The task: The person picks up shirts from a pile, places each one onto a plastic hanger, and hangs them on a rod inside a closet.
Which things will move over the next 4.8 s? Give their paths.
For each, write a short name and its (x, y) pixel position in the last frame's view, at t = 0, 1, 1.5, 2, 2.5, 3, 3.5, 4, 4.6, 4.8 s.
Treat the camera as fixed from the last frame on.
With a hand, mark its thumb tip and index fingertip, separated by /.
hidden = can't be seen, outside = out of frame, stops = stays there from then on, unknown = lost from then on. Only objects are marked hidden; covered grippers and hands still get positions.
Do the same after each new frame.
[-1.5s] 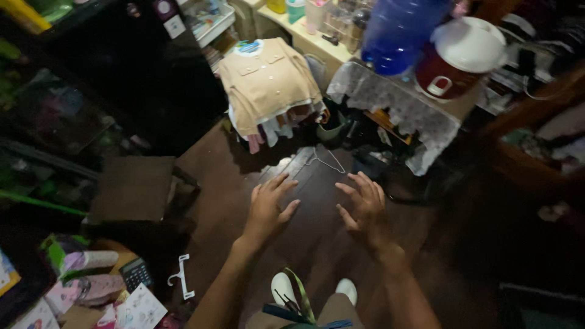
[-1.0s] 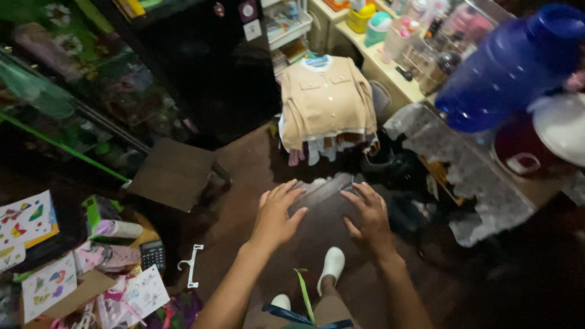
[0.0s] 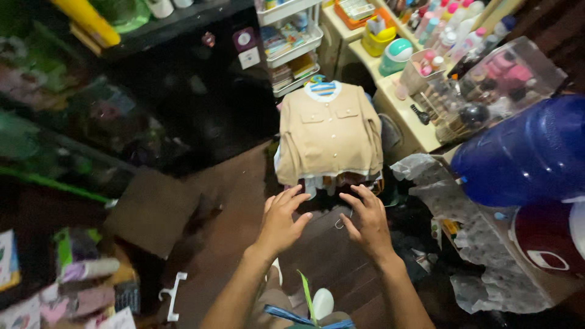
beige buttoned shirt with blue hanger: (329, 131) (329, 131) (329, 131) (329, 131) (324, 132) (324, 139) (343, 121) (331, 118) (304, 99) (306, 99)
left hand: (309, 216)/(308, 196) (333, 116)/(334, 101) (332, 62)/(334, 47) (311, 63)/(309, 58) (301, 106)/(295, 101) (295, 116)/(291, 113) (325, 104)/(319, 106) (303, 102)/(299, 101) (261, 85)/(263, 77) (273, 82)/(271, 72)
right hand: (344, 217)/(344, 194) (353, 114)/(356, 90) (364, 53)/(370, 23) (352, 64)/(356, 44) (340, 77)/(341, 61) (343, 93)/(343, 78) (348, 95)/(352, 86) (357, 97)/(362, 94) (329, 68)/(337, 58) (349, 57)/(388, 19)

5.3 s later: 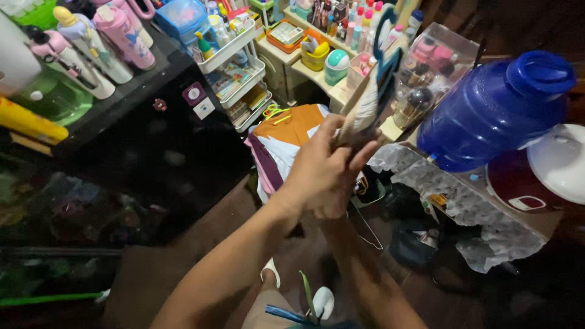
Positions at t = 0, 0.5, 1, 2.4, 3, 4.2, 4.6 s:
beige buttoned shirt with blue hanger: (364, 119) (360, 155) (292, 183) (258, 196) (261, 163) (265, 169) (266, 102)
left hand: (358, 144)/(359, 125) (329, 156)/(334, 129) (253, 188)/(263, 147) (182, 180)/(206, 158) (139, 151)/(147, 123) (138, 148)/(145, 120) (221, 173)/(221, 143)
right hand: (305, 154)/(329, 134) (321, 201)/(328, 179) (363, 155)/(392, 127) (331, 162)/(325, 145) (332, 186)/(332, 190) (335, 182)/(340, 189) (276, 159)/(279, 140)

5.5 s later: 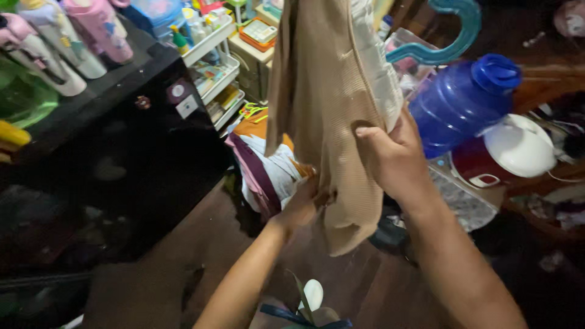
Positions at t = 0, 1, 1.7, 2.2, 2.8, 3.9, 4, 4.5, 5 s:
beige buttoned shirt with blue hanger: (334, 119) (378, 166) (381, 196) (375, 202) (374, 189) (341, 206) (342, 211) (368, 220) (366, 188)
left hand: (333, 192)/(330, 167) (322, 168)/(312, 157) (293, 135)/(303, 118) (283, 131)/(293, 115) (247, 149)/(254, 139) (265, 137)/(274, 132) (256, 138)/(262, 137) (294, 152)/(301, 139) (282, 141)/(272, 122)
right hand: (361, 128)/(364, 90) (454, 175)/(443, 130) (458, 215)/(437, 183) (438, 219)/(423, 181) (469, 210)/(453, 183) (406, 221)/(400, 189) (408, 224)/(398, 191) (427, 236)/(411, 207) (431, 223)/(435, 182)

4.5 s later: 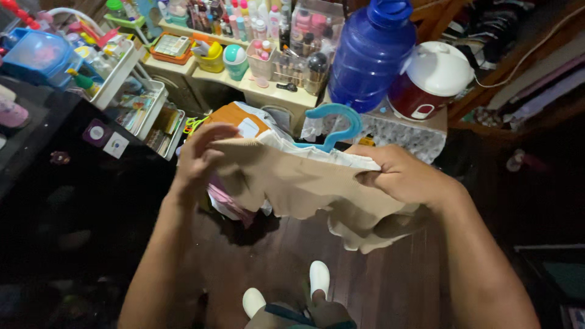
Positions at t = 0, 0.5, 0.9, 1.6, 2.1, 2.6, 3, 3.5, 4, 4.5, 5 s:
beige buttoned shirt with blue hanger: (306, 187) (296, 158) (283, 166) (304, 154) (304, 133) (272, 154) (274, 182) (343, 189) (405, 189) (397, 188) (398, 204)
left hand: (219, 151)/(227, 136) (213, 144)/(196, 130) (264, 147)/(269, 133) (282, 133)/(286, 111) (303, 192)/(291, 157) (241, 149)/(231, 150) (223, 153)/(203, 157) (317, 161)/(314, 158) (362, 163)/(357, 156) (344, 162)/(344, 159) (360, 161)/(362, 157)
right hand: (360, 181)/(339, 161) (362, 168)/(354, 130) (304, 176)/(298, 144) (319, 171)/(314, 135) (326, 140)/(320, 129) (270, 173)/(277, 142) (358, 154)/(400, 120) (382, 169)/(396, 121) (435, 141)/(444, 133) (446, 163)/(461, 138) (473, 202)/(488, 193)

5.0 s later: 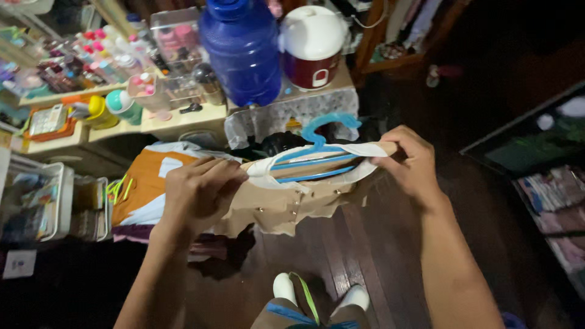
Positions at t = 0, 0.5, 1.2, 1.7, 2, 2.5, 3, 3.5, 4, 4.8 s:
beige buttoned shirt with blue hanger: (302, 196) (410, 187) outside outside outside outside outside outside outside outside
left hand: (240, 179)/(238, 175) (358, 167)/(352, 169) outside outside outside outside outside outside outside outside
right hand: (373, 158)/(380, 144) (455, 212)/(450, 211) outside (559, 234)/outside outside outside outside outside outside outside

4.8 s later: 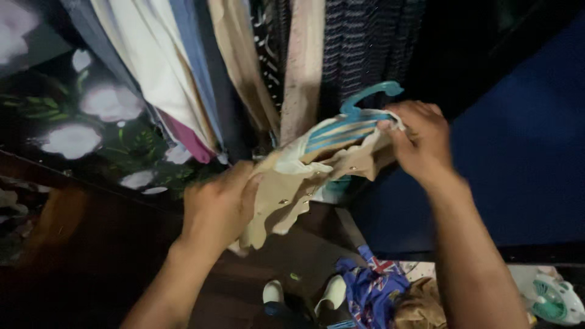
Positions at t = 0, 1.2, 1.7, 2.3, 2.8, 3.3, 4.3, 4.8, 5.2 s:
beige buttoned shirt with blue hanger: (311, 174) outside outside outside outside outside stops
left hand: (259, 175)/(250, 176) (342, 57)/(340, 54) outside outside outside (340, 15)/outside (368, 101)/(372, 79) (342, 168)/(340, 147) (268, 207)/(252, 188)
right hand: (379, 122)/(383, 115) (419, 83)/(433, 40) (421, 96)/(418, 57) (415, 87)/(408, 55) (415, 98)/(409, 70) (411, 90)/(407, 64) (406, 94)/(403, 65) (369, 136)/(363, 106) (297, 182)/(282, 158)

